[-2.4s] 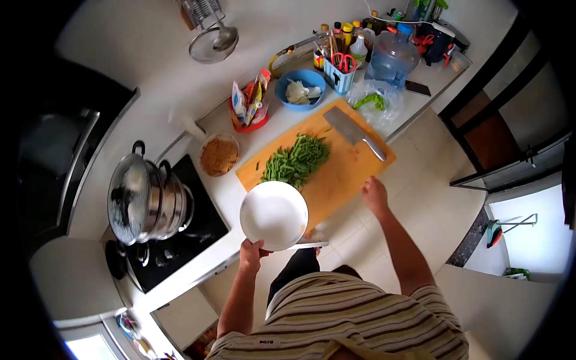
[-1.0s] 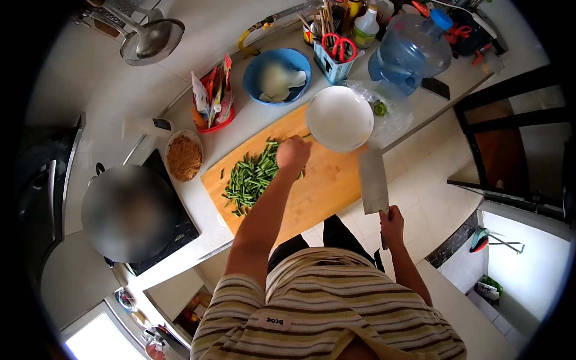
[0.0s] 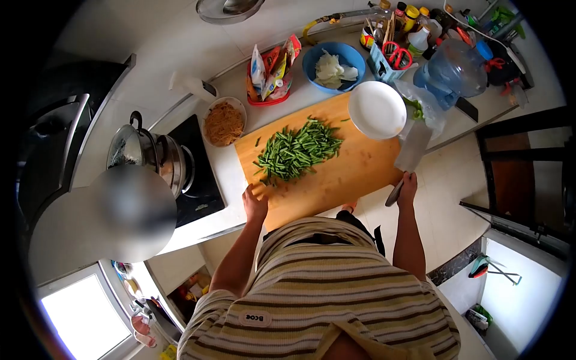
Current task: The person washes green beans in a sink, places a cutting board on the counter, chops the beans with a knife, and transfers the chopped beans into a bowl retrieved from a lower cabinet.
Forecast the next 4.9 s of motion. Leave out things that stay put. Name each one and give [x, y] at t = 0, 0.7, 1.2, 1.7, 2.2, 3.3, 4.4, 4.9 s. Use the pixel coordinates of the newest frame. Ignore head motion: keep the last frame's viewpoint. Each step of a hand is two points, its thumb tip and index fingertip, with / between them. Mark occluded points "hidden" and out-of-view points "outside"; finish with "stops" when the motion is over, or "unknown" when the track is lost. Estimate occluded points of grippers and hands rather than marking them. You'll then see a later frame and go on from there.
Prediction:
steel cleaver: [411, 154] [343, 161] [322, 144] [333, 129] [385, 106] [361, 149] [330, 175] [305, 158]
chopped green beans: [296, 150] [296, 150] [300, 145] [329, 128] [386, 94] [368, 103] stops
left hand: [266, 197]/[251, 186] [328, 144]/[329, 120] [329, 140]/[326, 123] [341, 129]/[341, 118] [394, 93]/[395, 84] [327, 136]/[327, 134] [293, 151]/[290, 126] [308, 153]/[308, 127]
right hand: [406, 172]/[403, 171] [344, 184]/[346, 184] [311, 163]/[312, 161] [317, 156]/[318, 148] [372, 116]/[375, 110] [370, 177]/[371, 176] [332, 195]/[331, 195] [301, 174]/[301, 171]

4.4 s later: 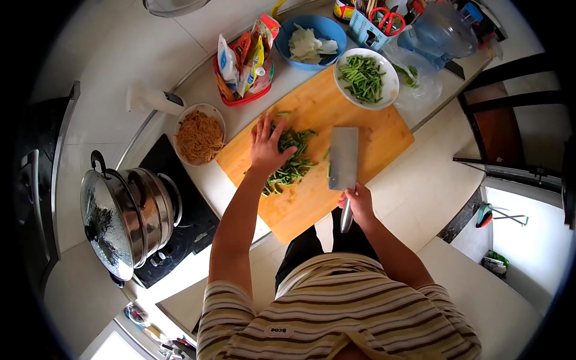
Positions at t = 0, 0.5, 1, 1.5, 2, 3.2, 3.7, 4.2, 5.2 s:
steel cleaver: [344, 166] [311, 153] [307, 138] [373, 91] [398, 80] [412, 83] [403, 85] [339, 132] [346, 118]
long green bean piece: hidden hidden hidden hidden hidden hidden [350, 92] [325, 122] [330, 117]
left hand: [293, 148]/[284, 121] [312, 147]/[305, 117] [311, 129]/[306, 112] [378, 88]/[377, 70] [385, 77]/[387, 64] [378, 86]/[375, 86] [339, 100]/[335, 101] [316, 129]/[313, 131] [275, 152]/[268, 136]
right hand: [347, 187]/[345, 188] [307, 173]/[306, 169] [302, 162]/[299, 154] [359, 115]/[362, 108] [388, 95]/[386, 90] [404, 99]/[403, 93] [406, 112]/[404, 110] [361, 153]/[360, 146] [369, 143]/[366, 131]

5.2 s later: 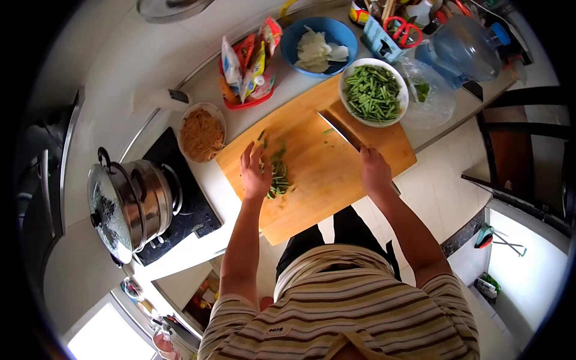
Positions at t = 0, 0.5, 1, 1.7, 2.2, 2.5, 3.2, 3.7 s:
steel cleaver: [345, 134] [282, 177] [322, 183] [263, 180] [367, 116] [393, 101] [424, 106] [421, 119]
left hand: [269, 161]/[264, 146] [272, 197]/[271, 180] [277, 188]/[253, 163] [267, 178]/[257, 163] [372, 112]/[372, 94] [389, 82]/[388, 70] [400, 90]/[397, 71] [384, 73]/[379, 66]
right hand: [364, 162]/[363, 150] [304, 193]/[299, 178] [330, 200]/[327, 198] [269, 200]/[266, 200] [358, 144]/[355, 142] [391, 121]/[387, 120] [428, 126]/[427, 131] [425, 138]/[423, 139]

